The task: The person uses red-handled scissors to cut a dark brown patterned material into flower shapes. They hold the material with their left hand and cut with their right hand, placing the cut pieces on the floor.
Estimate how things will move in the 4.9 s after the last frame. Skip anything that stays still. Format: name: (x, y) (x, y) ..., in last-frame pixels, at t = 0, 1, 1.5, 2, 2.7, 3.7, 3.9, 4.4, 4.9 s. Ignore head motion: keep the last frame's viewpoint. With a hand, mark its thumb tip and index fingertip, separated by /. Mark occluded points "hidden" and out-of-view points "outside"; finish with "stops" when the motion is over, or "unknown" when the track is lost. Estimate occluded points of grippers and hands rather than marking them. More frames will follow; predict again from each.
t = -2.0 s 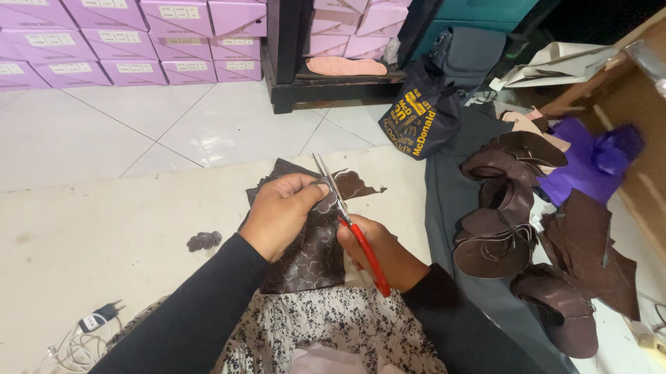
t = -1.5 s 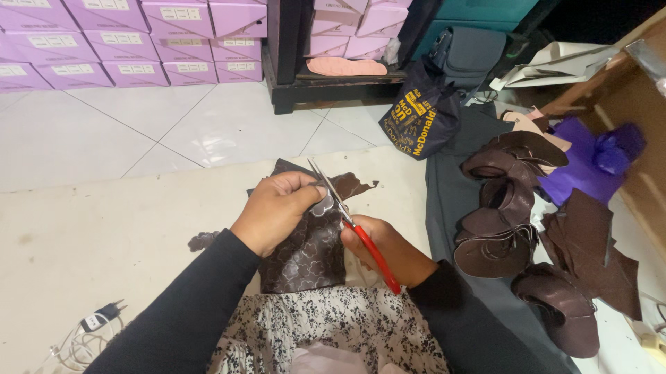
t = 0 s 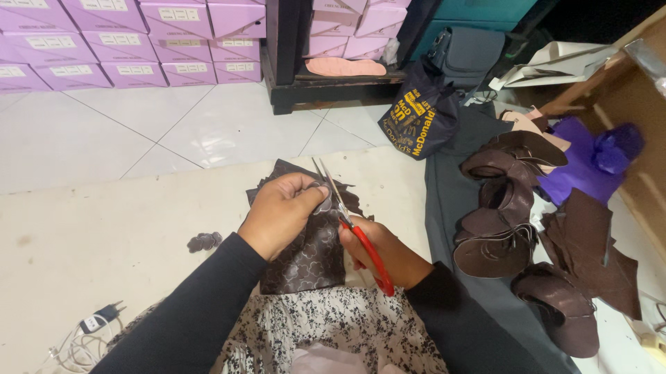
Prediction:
brown flower-patterned piece: (322, 198) (315, 197) (314, 187) (313, 186) (308, 187) (315, 184) stops
jagged brown scrap: (349, 199) (341, 200) (391, 236) stops

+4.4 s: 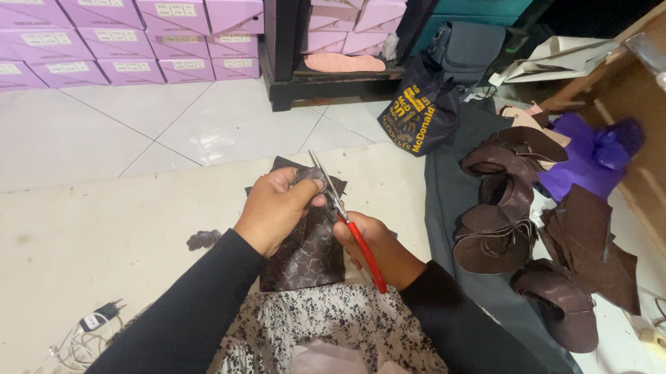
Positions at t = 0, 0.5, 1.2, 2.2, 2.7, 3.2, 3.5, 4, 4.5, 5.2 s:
brown flower-patterned piece: (310, 181) (314, 180) (313, 180) (310, 188) (310, 189) (316, 198) (317, 200) (319, 196) stops
left hand: (318, 182)/(322, 186) (323, 186)/(327, 190) (323, 186)/(329, 189) (319, 193)/(326, 197) (319, 192)/(326, 196) (322, 201)/(328, 206) (323, 203)/(327, 208) (327, 198)/(332, 204) (325, 194)/(326, 195) (326, 190)/(328, 189)
right hand: (340, 223)/(346, 244) (337, 224)/(343, 243) (340, 228)/(341, 243) (336, 233)/(345, 249) (336, 233)/(345, 247) (337, 241)/(338, 249) (341, 243)/(340, 251) (340, 236)/(340, 248) (345, 233)/(340, 248) (344, 226)/(345, 244)

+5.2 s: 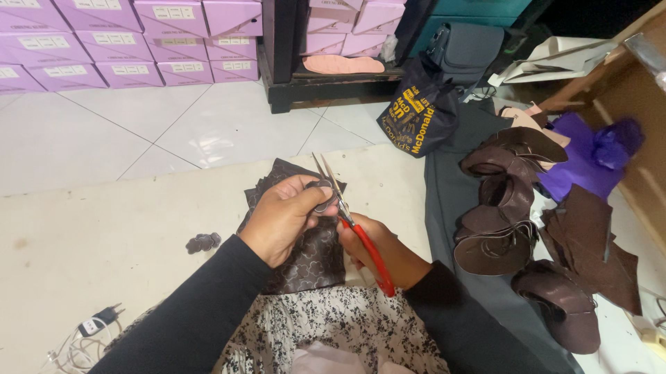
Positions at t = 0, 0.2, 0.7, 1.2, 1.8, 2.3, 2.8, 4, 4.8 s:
red-handled scissors: (348, 217) (346, 216) (347, 215) (347, 217) (345, 221) (356, 211) (356, 218) (396, 200) (390, 212)
brown flower-patterned piece: (322, 194) (320, 193) (321, 190) (317, 191) (307, 192) (306, 192) (319, 194) (191, 252) (205, 253)
left hand: (325, 191)/(328, 190) (324, 188)/(328, 189) (323, 187)/(327, 189) (321, 187)/(324, 187) (314, 190)/(319, 192) (310, 192)/(317, 185) (315, 200)/(318, 191) (202, 258)/(193, 262) (287, 274)/(286, 244)
right hand: (344, 227)/(345, 245) (342, 224)/(345, 243) (343, 225)/(343, 244) (343, 228)/(348, 248) (340, 229)/(354, 252) (348, 216)/(353, 238) (356, 229)/(343, 242) (377, 220)/(382, 227) (371, 232)/(380, 240)

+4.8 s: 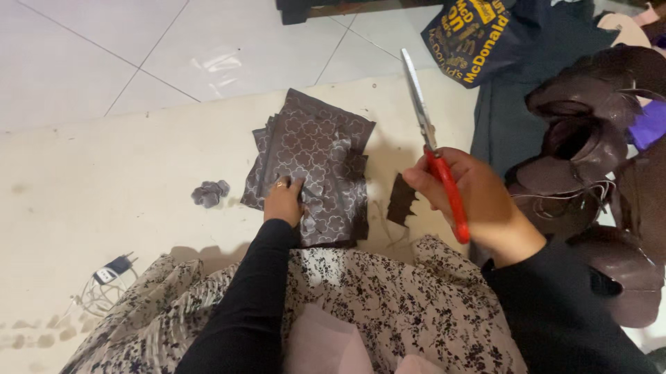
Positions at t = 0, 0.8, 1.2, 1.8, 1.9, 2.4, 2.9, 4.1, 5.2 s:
red-handled scissors: (433, 151) (427, 150) (421, 149) (384, 124) (381, 119) (390, 126) (393, 137) (372, 172) (373, 176)
brown flower-patterned piece: (309, 191) (303, 199) (302, 199) (329, 165) (333, 154) (354, 156) (343, 150) (332, 136) (327, 151)
left hand: (305, 206)/(304, 176) (310, 212)/(287, 197) (319, 218)/(309, 204) (316, 160)/(322, 166) (316, 147)/(321, 154) (346, 146)/(351, 150) (340, 138)/(350, 136) (336, 121)/(342, 128) (333, 133)/(341, 135)
right hand: (406, 175)/(415, 183) (402, 175)/(409, 181) (399, 175)/(404, 181) (371, 153)/(381, 159) (363, 147)/(371, 150) (359, 157)/(368, 145) (365, 153)/(374, 154) (349, 191)/(358, 199) (366, 187)/(353, 199)

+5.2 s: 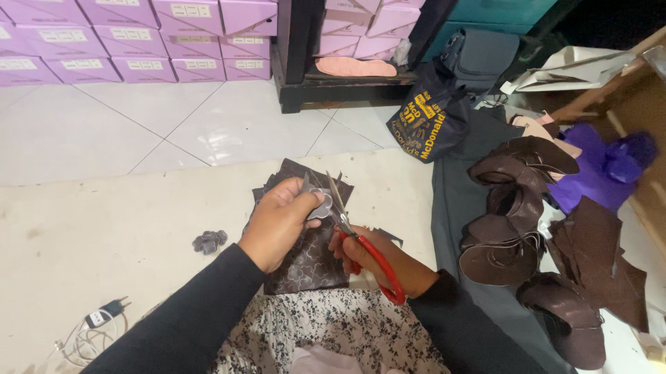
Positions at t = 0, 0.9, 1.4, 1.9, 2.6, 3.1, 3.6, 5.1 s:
red-handled scissors: (352, 231) (350, 236) (352, 240) (350, 237) (349, 231) (347, 230) (349, 229) (334, 228)
brown flower-patterned piece: (318, 201) (316, 211) (320, 215) (321, 212) (321, 204) (322, 202) (322, 202) (307, 187)
left hand: (320, 195)/(326, 197) (322, 209)/(321, 213) (322, 213)/(323, 218) (321, 207)/(323, 215) (323, 204)/(321, 209) (324, 201)/(323, 205) (322, 201)/(322, 206) (312, 192)/(316, 198)
right hand: (346, 238)/(335, 251) (338, 247)/(347, 259) (338, 256)/(348, 259) (336, 250)/(350, 255) (337, 242)/(345, 253) (335, 237)/(344, 252) (340, 237)/(347, 258) (322, 238)/(325, 251)

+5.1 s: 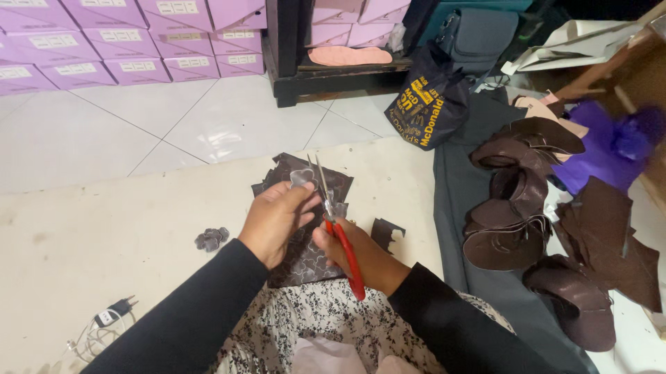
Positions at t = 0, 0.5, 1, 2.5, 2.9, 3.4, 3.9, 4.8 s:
red-handled scissors: (332, 220) (341, 217) (341, 216) (348, 218) (347, 220) (347, 220) stops
brown flower-patterned piece: (303, 181) (314, 181) (313, 179) (313, 183) (311, 186) (316, 190) (314, 190) (318, 198)
left hand: (308, 186)/(313, 191) (319, 187)/(325, 191) (317, 186)/(323, 188) (315, 187)/(319, 192) (316, 191)/(323, 196) (319, 194)/(327, 196) (318, 193)/(326, 197) (324, 203)/(329, 209)
right hand: (320, 231)/(325, 244) (332, 220)/(334, 244) (333, 219)/(333, 241) (342, 228)/(348, 245) (340, 234)/(352, 248) (339, 235)/(345, 246) (339, 234)/(346, 247) (341, 239)/(346, 250)

